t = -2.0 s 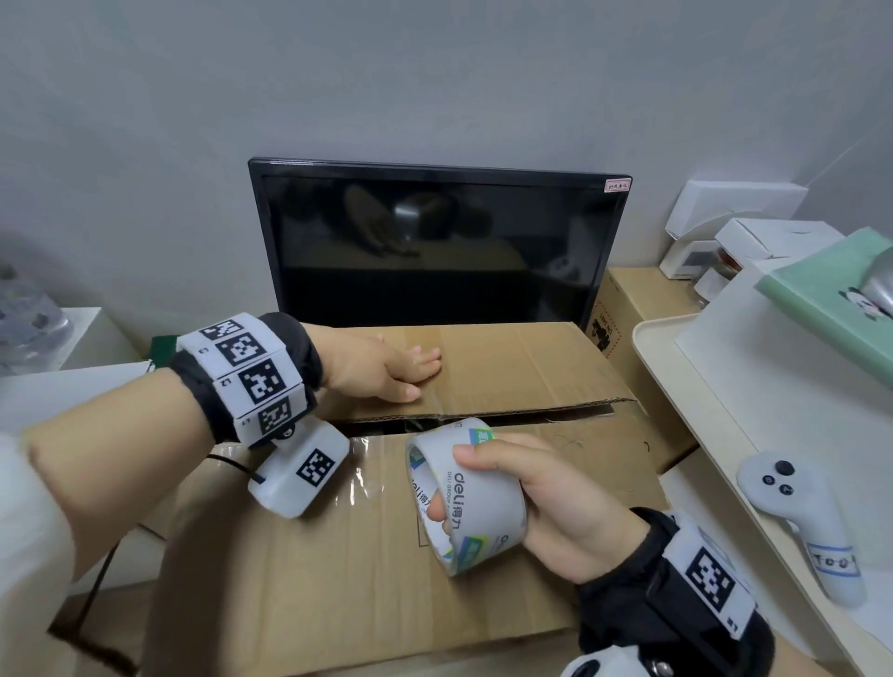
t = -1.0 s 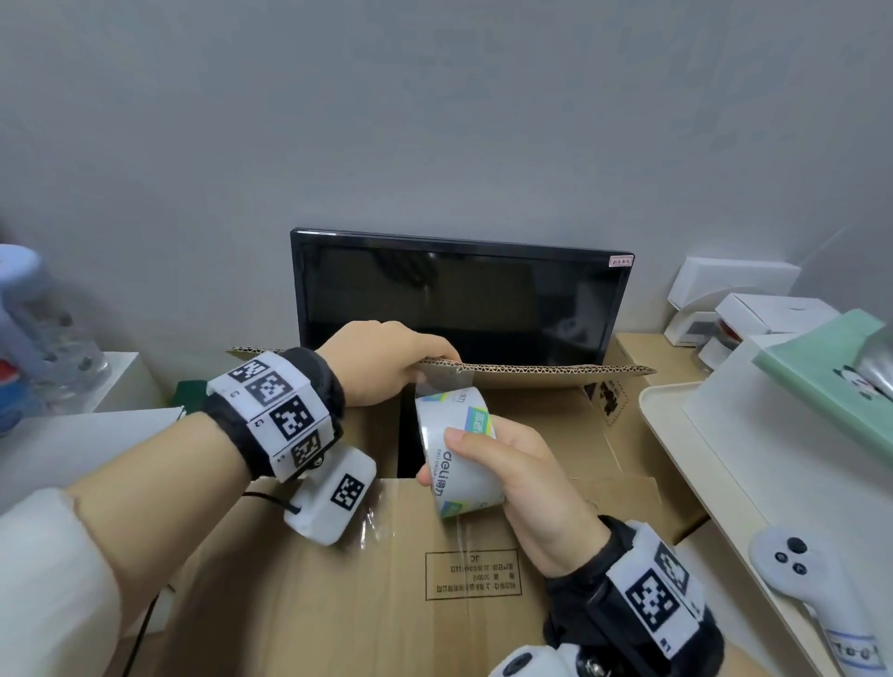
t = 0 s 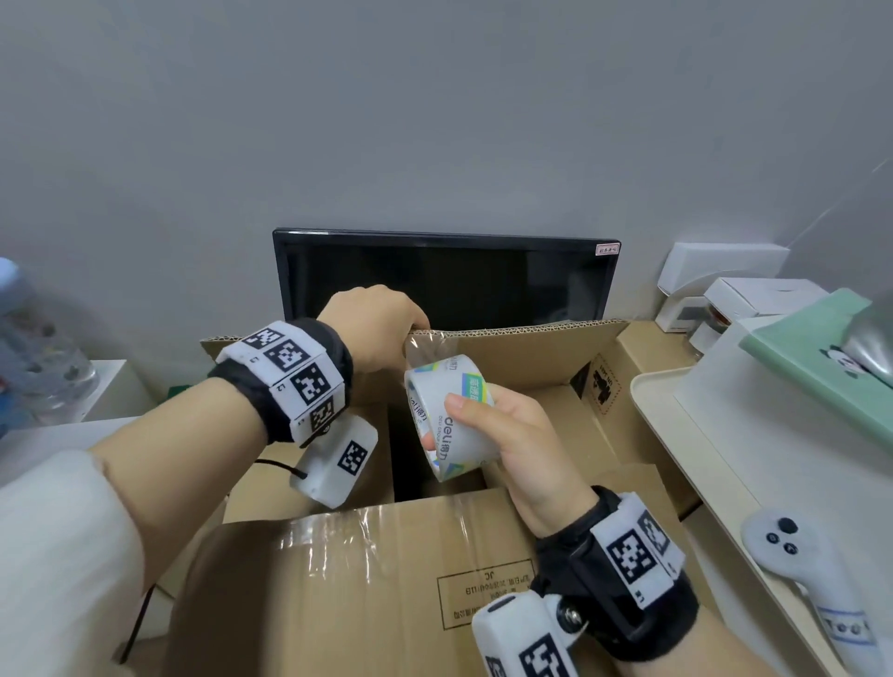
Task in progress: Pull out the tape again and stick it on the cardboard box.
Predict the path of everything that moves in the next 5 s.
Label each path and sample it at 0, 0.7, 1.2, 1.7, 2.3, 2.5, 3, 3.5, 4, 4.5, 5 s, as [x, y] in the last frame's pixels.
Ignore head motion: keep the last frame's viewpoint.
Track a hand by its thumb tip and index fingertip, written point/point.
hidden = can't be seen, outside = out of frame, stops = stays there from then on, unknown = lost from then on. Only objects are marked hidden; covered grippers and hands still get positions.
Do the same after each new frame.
roll of clear tape: [451, 416] [443, 449] [428, 443] [429, 427] [429, 417] [428, 415] [430, 416] [432, 418] [427, 420] [431, 430] [424, 430]
left hand: [426, 364]/[426, 339] [397, 365]/[406, 334] [457, 352]/[429, 335] [448, 324]/[426, 316] [423, 344]/[425, 311] [431, 336]/[424, 309] [448, 294]/[406, 297] [460, 296]/[413, 304] [454, 308]/[433, 296] [410, 375]/[376, 396] [424, 380]/[379, 356]
right hand: [445, 397]/[428, 400] [431, 404]/[425, 428] [417, 387]/[424, 421] [415, 395]/[409, 422] [417, 419]/[411, 411] [415, 419]/[411, 408] [417, 420]/[415, 411] [416, 421]/[416, 416] [417, 421]/[413, 415] [424, 418]/[416, 420] [406, 423]/[406, 421]

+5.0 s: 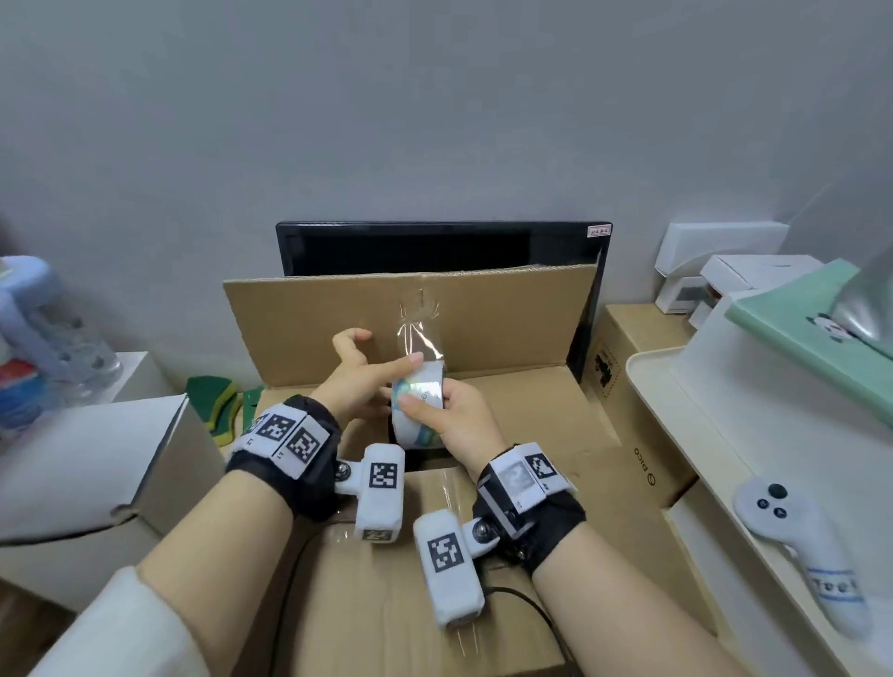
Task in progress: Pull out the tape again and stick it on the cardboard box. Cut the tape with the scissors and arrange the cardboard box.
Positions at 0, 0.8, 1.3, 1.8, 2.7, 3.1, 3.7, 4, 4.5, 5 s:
red-handled scissors: hidden hidden [685, 660] [695, 665] [609, 414] [503, 381] [507, 385] [559, 412] [552, 408] [577, 399]
left hand: [416, 356]/[375, 336] [423, 370]/[377, 345] [430, 368]/[379, 350] [430, 366]/[378, 354] [425, 373]/[377, 350] [420, 380]/[375, 353] stops
right hand: [399, 396]/[399, 394] [716, 534]/[704, 532] outside outside [581, 460]/[597, 406] [501, 418]/[509, 389] [496, 425]/[511, 392] [560, 459]/[568, 403] [585, 435]/[567, 394] [427, 330]/[429, 252]

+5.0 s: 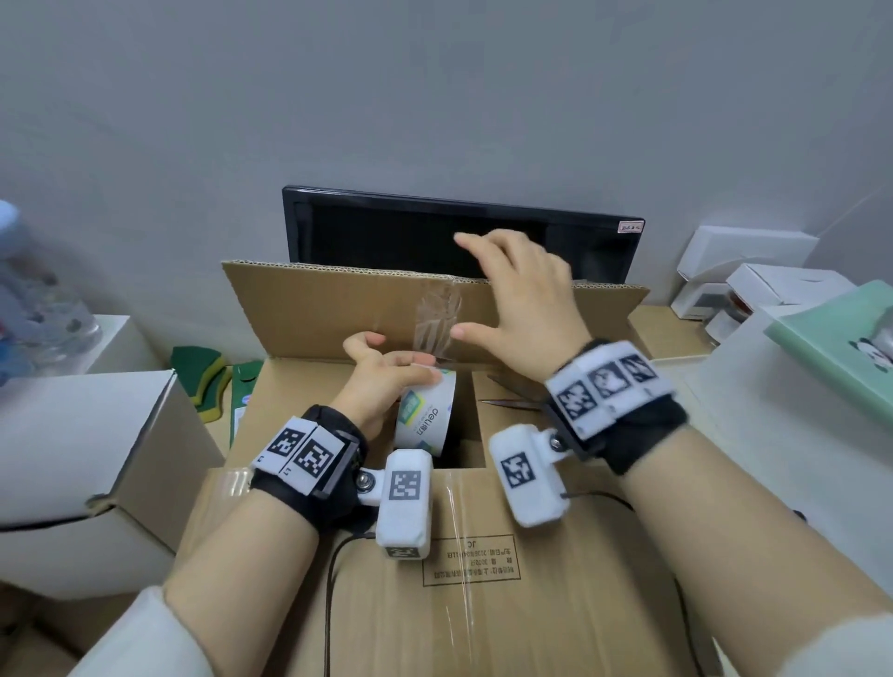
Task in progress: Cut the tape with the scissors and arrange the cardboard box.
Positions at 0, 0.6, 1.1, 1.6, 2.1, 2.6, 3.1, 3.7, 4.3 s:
roll of clear tape: [426, 410] [421, 415] [405, 420] [404, 419] [405, 412] [343, 376] [337, 458] outside outside
large brown cardboard box: [446, 475] [445, 471] [441, 474] [439, 470] [443, 474] [458, 492] [504, 545] outside [450, 574]
left hand: [434, 374]/[387, 339] [419, 377]/[393, 337] [394, 381]/[374, 345] [400, 383]/[376, 344] [405, 377]/[385, 336] [337, 314]/[326, 272] [314, 370]/[285, 309] outside outside
right hand: [450, 323]/[460, 235] [428, 296]/[450, 269] [431, 310]/[454, 252] [415, 297]/[444, 242] [420, 340]/[442, 235] [472, 449]/[467, 425] [520, 653]/[525, 571] outside outside/[471, 644]

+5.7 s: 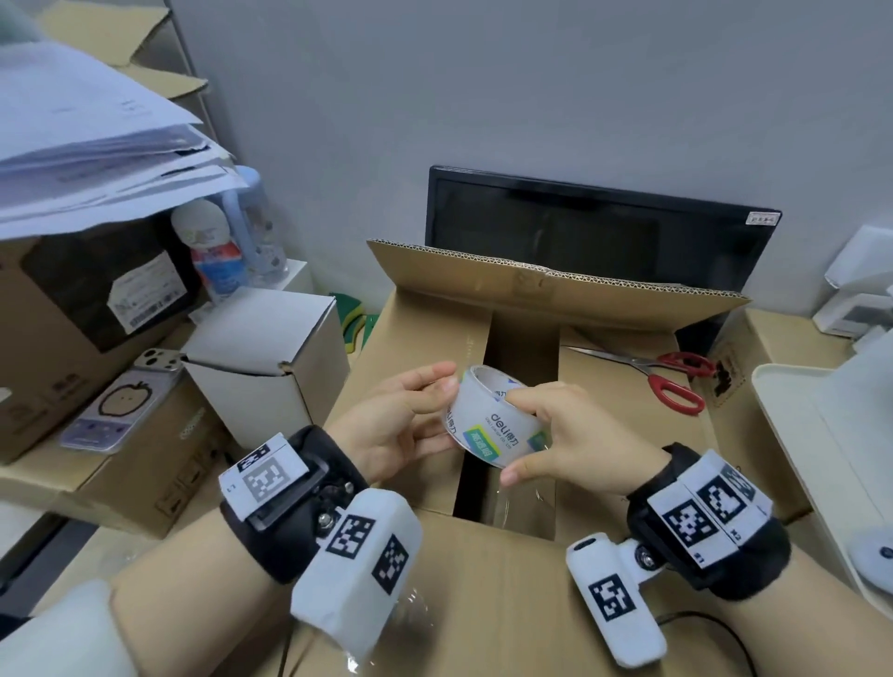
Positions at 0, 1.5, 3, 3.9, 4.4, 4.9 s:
roll of clear tape: [495, 416] [505, 466] [518, 479] [502, 470] [487, 449] [428, 400]
large brown cardboard box: [519, 475] [519, 475] [519, 475] [518, 478] [519, 470] [500, 456]
left hand: [462, 383]/[462, 366] [405, 392]/[404, 397] [441, 430]/[421, 421] [416, 441]/[403, 369] [417, 433]/[399, 360] [431, 379]/[431, 367]
right hand: [487, 481]/[526, 445] [469, 412]/[517, 434] [482, 445]/[521, 455] [473, 434]/[491, 448] [465, 411]/[484, 425] [401, 348]/[416, 372]

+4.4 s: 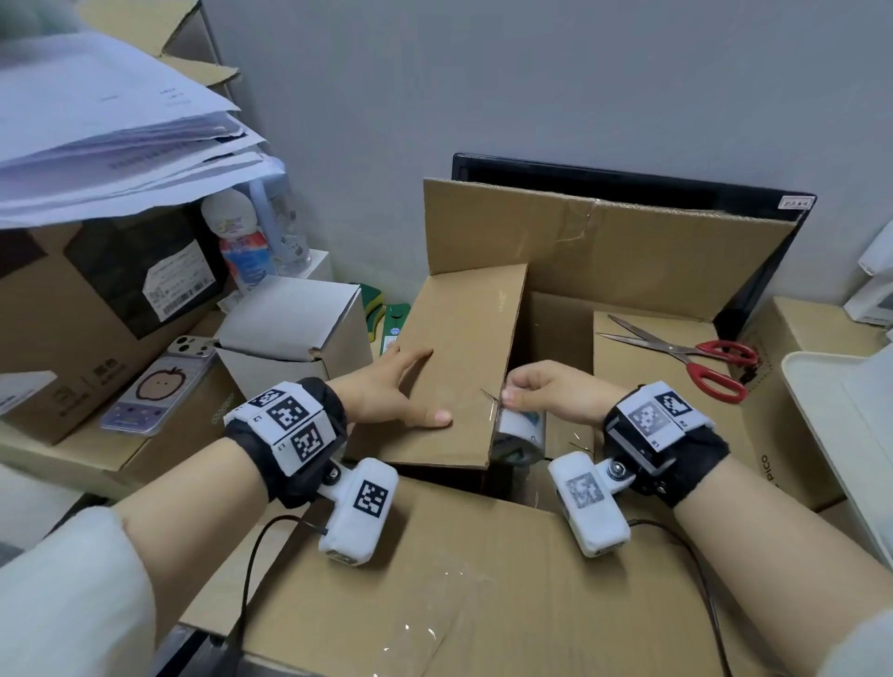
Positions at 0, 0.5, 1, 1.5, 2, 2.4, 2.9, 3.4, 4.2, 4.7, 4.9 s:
roll of clear tape: [518, 434] [461, 384] [403, 354] [416, 369] [409, 395] [413, 407] [389, 397] [383, 394] [388, 399] [396, 403] [406, 430]
red-handled scissors: [687, 356] [687, 356] [687, 356] [687, 356] [687, 356] [687, 356] [687, 356] [687, 356] [648, 356] [644, 366] [664, 380]
large brown cardboard box: [551, 454] [540, 437] [524, 419] [520, 414] [519, 422] [522, 426] [511, 433] [515, 432] [515, 439] [525, 441] [545, 463]
left hand: [449, 417]/[427, 346] [470, 361]/[464, 351] [335, 371]/[364, 355] [333, 375]/[365, 350] [381, 372]/[384, 357] [390, 297]/[364, 322] [344, 315]/[321, 330] [344, 343]/[330, 332] [355, 351]/[348, 344] [364, 347]/[356, 341] [372, 371]/[369, 369]
right hand: [495, 396]/[515, 410] [435, 333]/[450, 356] [386, 332]/[385, 346] [373, 339]/[417, 350] [362, 354]/[413, 363] [368, 348]/[430, 360] [357, 348]/[406, 368] [375, 341]/[404, 376] [672, 361]/[658, 350] [660, 381]/[656, 378] [686, 402]/[678, 404]

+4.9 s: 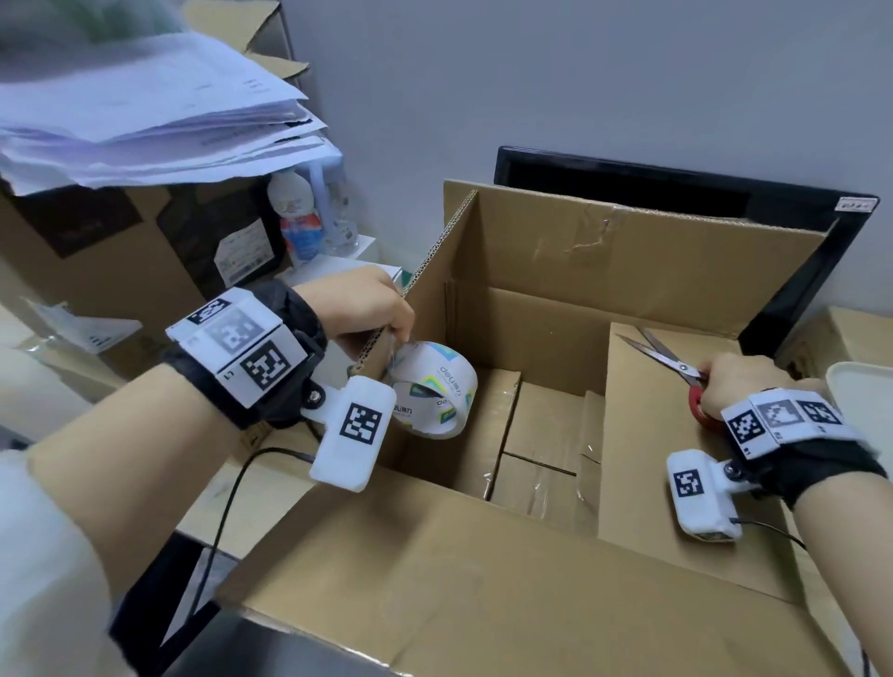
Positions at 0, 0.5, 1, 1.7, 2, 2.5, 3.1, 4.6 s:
roll of clear tape: [430, 389] [397, 422] [425, 422] [339, 365] [383, 369] [394, 373] [399, 360] [428, 380]
red-handled scissors: [688, 371] [472, 348] [606, 268] [522, 280] [467, 295] [443, 296] [437, 363] [414, 328]
large brown cardboard box: [558, 436] [545, 477] [563, 463] [523, 429] [529, 451] [540, 450] [538, 433] [538, 433]
left hand: [404, 335]/[401, 331] [351, 361]/[341, 350] [381, 352]/[380, 359] [280, 340]/[263, 321] [311, 334]/[328, 329] [363, 324]/[335, 378] [367, 327]/[340, 348] [393, 353]/[403, 365]
right hand: [713, 399]/[705, 402] [517, 366]/[513, 319] [614, 292]/[608, 264] [522, 311]/[520, 284] [467, 329]/[472, 296] [444, 320]/[445, 293] [425, 357]/[422, 324] [460, 243]/[437, 257]

